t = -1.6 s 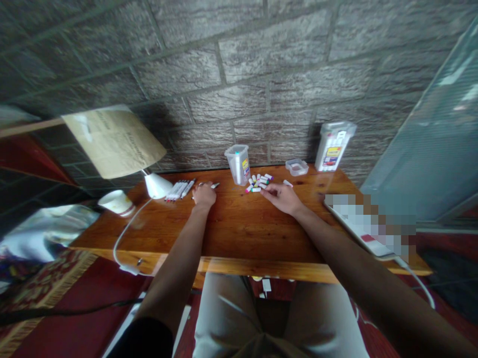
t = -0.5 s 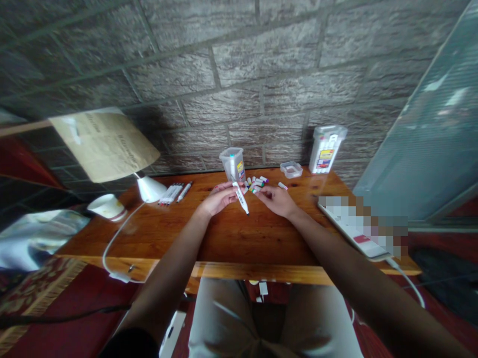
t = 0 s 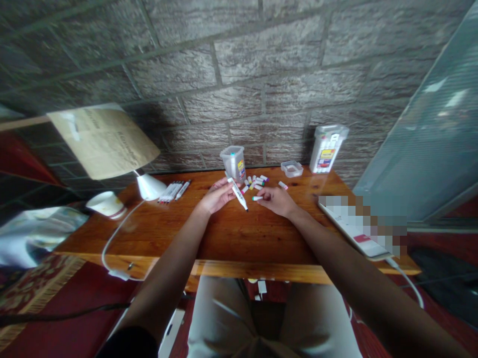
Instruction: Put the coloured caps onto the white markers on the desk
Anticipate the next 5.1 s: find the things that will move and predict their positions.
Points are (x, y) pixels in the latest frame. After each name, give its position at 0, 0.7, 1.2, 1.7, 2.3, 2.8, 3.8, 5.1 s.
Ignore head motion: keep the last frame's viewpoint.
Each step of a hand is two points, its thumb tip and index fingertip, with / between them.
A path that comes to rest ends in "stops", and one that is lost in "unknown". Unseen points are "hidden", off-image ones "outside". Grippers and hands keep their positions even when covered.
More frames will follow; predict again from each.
white marker: (238, 194) (242, 196) (244, 199) (244, 200) (245, 201) (246, 200) (248, 202) (250, 196)
left hand: (235, 183)/(234, 182) (239, 189)/(241, 184) (240, 194)/(244, 188) (241, 193)/(245, 189) (240, 191)/(247, 189) (242, 195)/(247, 193) (244, 196)/(246, 194) (220, 189)/(212, 184)
right hand: (258, 200)/(258, 199) (247, 207)/(244, 205) (246, 212)/(243, 209) (246, 208)/(244, 209) (246, 208)/(245, 209) (245, 210)/(246, 208) (245, 208)/(248, 212) (247, 201)/(251, 205)

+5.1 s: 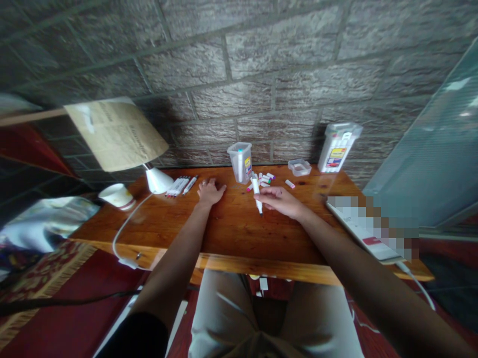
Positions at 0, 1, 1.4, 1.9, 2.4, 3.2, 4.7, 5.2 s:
white marker: (190, 185) (216, 184) (223, 184) (224, 175) (228, 183) (245, 193) stops
left hand: (226, 185)/(218, 180) (215, 186)/(217, 181) (228, 179)/(227, 180) (225, 172)/(226, 168) (232, 181)/(229, 176) (246, 192)/(249, 184) (252, 196)/(255, 188) (252, 196)/(256, 189)

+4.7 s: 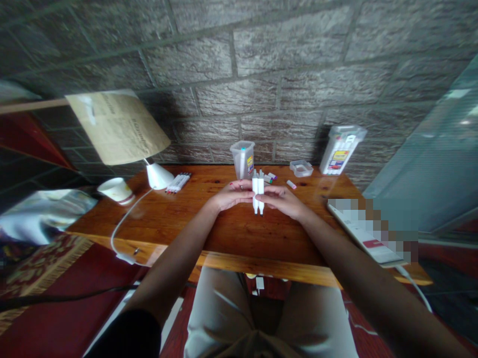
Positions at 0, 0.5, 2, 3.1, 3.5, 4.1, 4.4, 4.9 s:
white marker: (261, 193) (260, 194) (260, 194) (261, 194) (262, 194) (264, 191) (270, 179) (282, 176)
right hand: (257, 199)/(254, 198) (256, 200)/(253, 198) (256, 202)/(251, 199) (258, 198)/(251, 198) (258, 198)/(253, 199) (260, 192)/(258, 174) (267, 183)/(267, 173) (268, 179)/(264, 178)

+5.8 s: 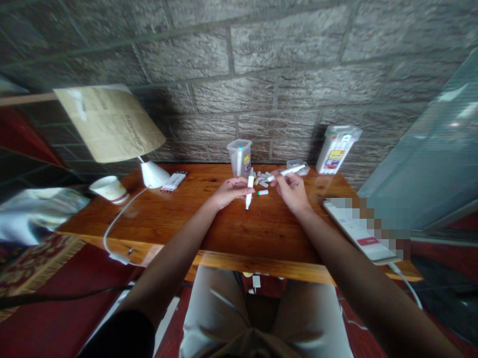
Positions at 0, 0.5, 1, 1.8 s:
white marker: (288, 172) (285, 172) (281, 175) (267, 191)
right hand: (273, 171)/(271, 175) (274, 169)/(274, 182) (271, 174)/(273, 184) (256, 192)/(257, 199)

